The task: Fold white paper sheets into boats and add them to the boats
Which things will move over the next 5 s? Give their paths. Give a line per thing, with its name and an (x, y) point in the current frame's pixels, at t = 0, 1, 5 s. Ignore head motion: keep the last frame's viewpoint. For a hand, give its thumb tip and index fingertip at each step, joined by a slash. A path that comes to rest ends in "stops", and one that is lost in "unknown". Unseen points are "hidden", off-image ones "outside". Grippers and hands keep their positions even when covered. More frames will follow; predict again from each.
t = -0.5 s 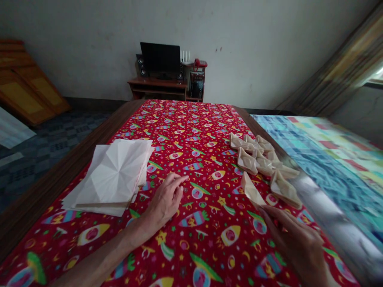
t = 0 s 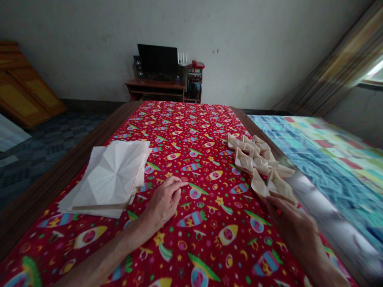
creased white paper sheet: (115, 171) (116, 161) hidden
left hand: (179, 188)/(189, 184) (141, 180)/(148, 171) unknown
right hand: (268, 206)/(265, 200) (192, 216)/(199, 222) (190, 216)/(198, 221)

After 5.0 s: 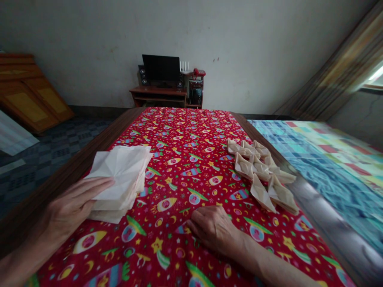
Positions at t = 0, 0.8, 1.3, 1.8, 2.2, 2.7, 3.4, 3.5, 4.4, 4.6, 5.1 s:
creased white paper sheet: hidden (185, 202) (185, 197) (190, 202) (189, 204) (189, 204) (184, 206) (183, 208) (186, 212) (187, 201) (186, 196)
right hand: (189, 222)/(197, 227) (216, 205)/(212, 200) (226, 215)/(218, 207) (224, 221)/(214, 213) (223, 220)/(214, 217) (226, 217)/(217, 216) (209, 218)/(198, 214) (209, 215)/(199, 211) (213, 220)/(202, 221) (209, 209)/(208, 217) (205, 195)/(212, 206)

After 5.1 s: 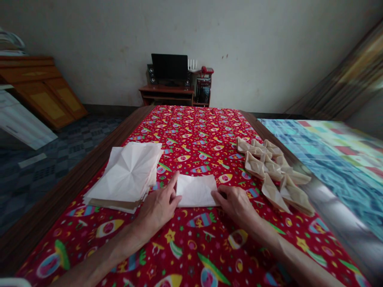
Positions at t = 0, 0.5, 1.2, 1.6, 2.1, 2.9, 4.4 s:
left hand: (177, 195)/(181, 176) (181, 195)/(188, 190) (197, 212)/(207, 198) (199, 215)/(209, 201) (200, 217)/(209, 199) (185, 225)/(195, 207) (181, 194)/(190, 188)
right hand: (215, 192)/(221, 202) (214, 192)/(221, 202) (213, 191)/(221, 202) (214, 191)/(219, 197) (203, 235)/(202, 202) (215, 226)/(210, 207) (211, 198)/(202, 196)

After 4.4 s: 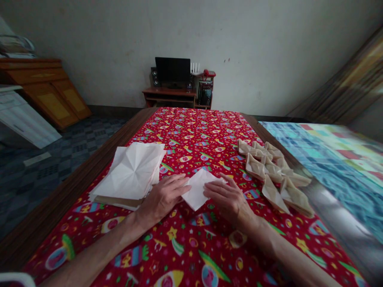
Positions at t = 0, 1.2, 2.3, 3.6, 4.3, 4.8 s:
left hand: (183, 193)/(192, 188) (192, 204)/(193, 204) (186, 195)/(190, 176) (194, 210)/(209, 203) (184, 214)/(204, 204) (185, 215)/(203, 202)
right hand: (212, 198)/(204, 195) (218, 207)/(216, 212) (213, 194)/(218, 199) (212, 192)/(219, 199) (212, 227)/(207, 199) (205, 224)/(201, 200)

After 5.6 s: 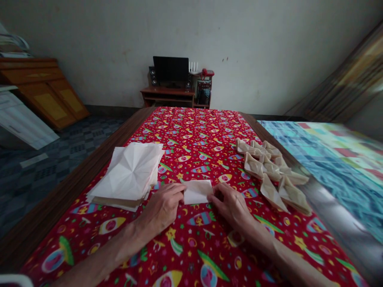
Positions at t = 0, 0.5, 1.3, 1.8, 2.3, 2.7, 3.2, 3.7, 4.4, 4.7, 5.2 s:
creased white paper sheet: (197, 191) (210, 179) (205, 188) (205, 188) (205, 189) (206, 188) (205, 188) (204, 188) (204, 189) (204, 188) (210, 194)
left hand: (178, 196)/(185, 203) (186, 193)/(195, 175) (195, 202)/(194, 207) (195, 198)/(192, 203) (194, 199)/(193, 201) (195, 201)/(201, 197) (203, 224)/(211, 204) (189, 220)/(200, 204) (186, 218)/(196, 206) (193, 209)/(198, 209) (195, 193)/(199, 191)
right hand: (211, 197)/(215, 198) (225, 191)/(222, 194) (214, 204)/(214, 210) (215, 205)/(211, 209) (217, 214)/(210, 208) (216, 214)/(211, 212) (215, 214)/(212, 215) (219, 214)/(214, 210) (216, 211)/(214, 211) (220, 189)/(219, 175) (222, 205)/(220, 195)

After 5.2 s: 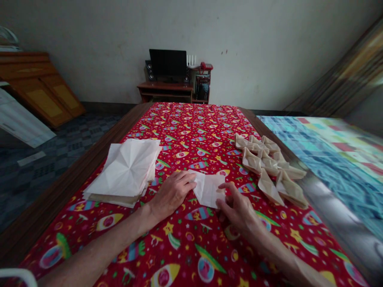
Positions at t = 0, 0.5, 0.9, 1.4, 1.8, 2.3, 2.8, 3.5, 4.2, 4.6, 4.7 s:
creased white paper sheet: (207, 189) (209, 191) (204, 190) (204, 187) (202, 187) (202, 185) (201, 183) (207, 184) (207, 189) stops
left hand: (192, 189)/(197, 187) (194, 206)/(204, 198) (194, 206)/(205, 198) (193, 212)/(205, 203) (193, 210)/(205, 202) (195, 212)/(208, 198) (194, 214)/(209, 199) (203, 214)/(210, 197) (203, 190)/(204, 184) (201, 189)/(204, 173) (201, 188)/(204, 174)
right hand: (219, 200)/(217, 190) (228, 212)/(219, 207) (217, 211)/(211, 210) (211, 193)/(214, 197) (209, 192)/(216, 196) (210, 191)/(216, 194) (212, 198)/(206, 195) (214, 221)/(207, 198) (217, 193)/(219, 190) (220, 193)/(223, 189) (220, 193)/(223, 189)

